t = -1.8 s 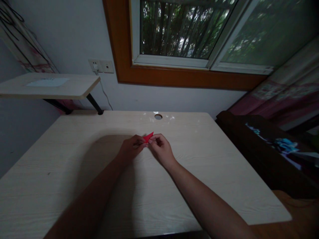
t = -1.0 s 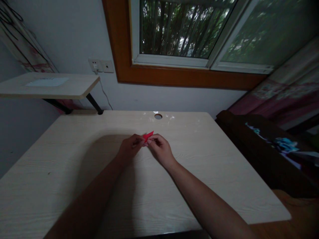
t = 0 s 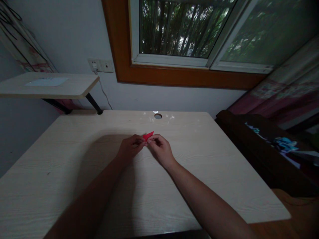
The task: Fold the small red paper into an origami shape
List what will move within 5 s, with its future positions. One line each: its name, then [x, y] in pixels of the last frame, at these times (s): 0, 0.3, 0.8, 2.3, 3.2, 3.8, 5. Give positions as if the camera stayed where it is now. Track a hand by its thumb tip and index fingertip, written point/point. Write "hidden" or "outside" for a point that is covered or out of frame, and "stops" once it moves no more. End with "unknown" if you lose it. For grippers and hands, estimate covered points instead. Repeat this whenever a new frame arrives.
left hand: [146, 144]/[144, 142] [147, 144]/[143, 140] [144, 142]/[142, 137] [145, 143]/[141, 140] [146, 143]/[142, 140] [146, 143]/[141, 134] [144, 141]/[142, 134]
right hand: [149, 141]/[149, 140] [149, 140]/[150, 141] [149, 141]/[150, 141] [150, 139]/[151, 139] [150, 141]/[154, 138] stops

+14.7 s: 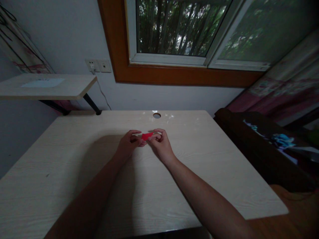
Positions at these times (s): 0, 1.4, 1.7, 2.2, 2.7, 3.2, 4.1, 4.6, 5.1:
left hand: [144, 140]/[140, 133] [142, 139]/[144, 138] [144, 142]/[144, 140] [145, 143]/[144, 141] [142, 139]/[142, 138] [142, 139]/[140, 137] [143, 141]/[142, 140] stops
right hand: [149, 138]/[155, 132] [150, 139]/[155, 132] [150, 139]/[156, 132] [150, 138]/[152, 136] [147, 141]/[146, 139] [145, 144]/[143, 143] [146, 141]/[148, 140] stops

